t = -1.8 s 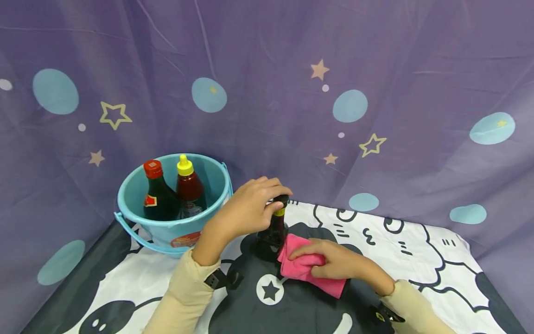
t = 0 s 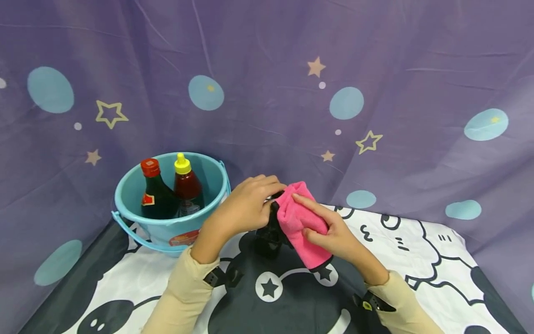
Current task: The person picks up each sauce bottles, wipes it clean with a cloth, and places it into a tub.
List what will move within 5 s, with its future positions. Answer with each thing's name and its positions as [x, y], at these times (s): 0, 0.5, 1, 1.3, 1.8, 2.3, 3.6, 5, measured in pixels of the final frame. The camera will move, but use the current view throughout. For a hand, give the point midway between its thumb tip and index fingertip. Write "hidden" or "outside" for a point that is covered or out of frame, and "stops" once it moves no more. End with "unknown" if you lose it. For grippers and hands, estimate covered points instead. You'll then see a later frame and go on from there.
pink cloth: [303, 225] [303, 228] [302, 242] [302, 247] [306, 248] [308, 251] [304, 262] [321, 239]
right hand: [293, 214] [292, 218] [289, 232] [289, 238] [292, 241] [293, 243] [288, 257] [308, 228]

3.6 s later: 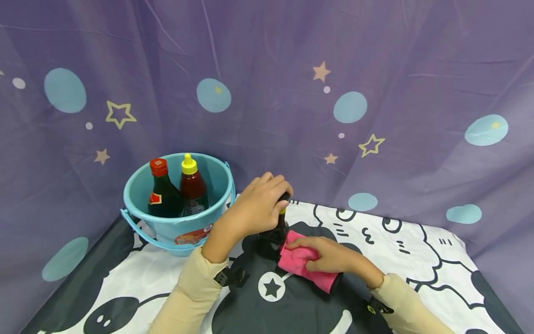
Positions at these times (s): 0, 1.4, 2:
pink cloth: [307, 263] [324, 239] [328, 237]
right hand: [291, 257] [312, 229] [316, 226]

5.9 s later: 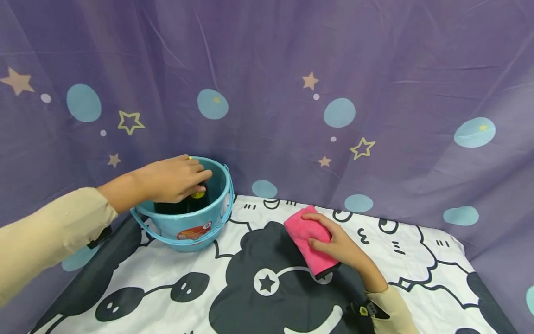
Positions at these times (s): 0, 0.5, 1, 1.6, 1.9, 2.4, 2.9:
pink cloth: [310, 240] [316, 232] [323, 226] [329, 230] [330, 233] [323, 240] [319, 245]
left hand: [196, 190] [197, 187] [198, 186] [211, 181] [228, 178] [242, 190] [253, 206]
right hand: [299, 230] [305, 221] [313, 210] [320, 215] [321, 219] [314, 226] [309, 230]

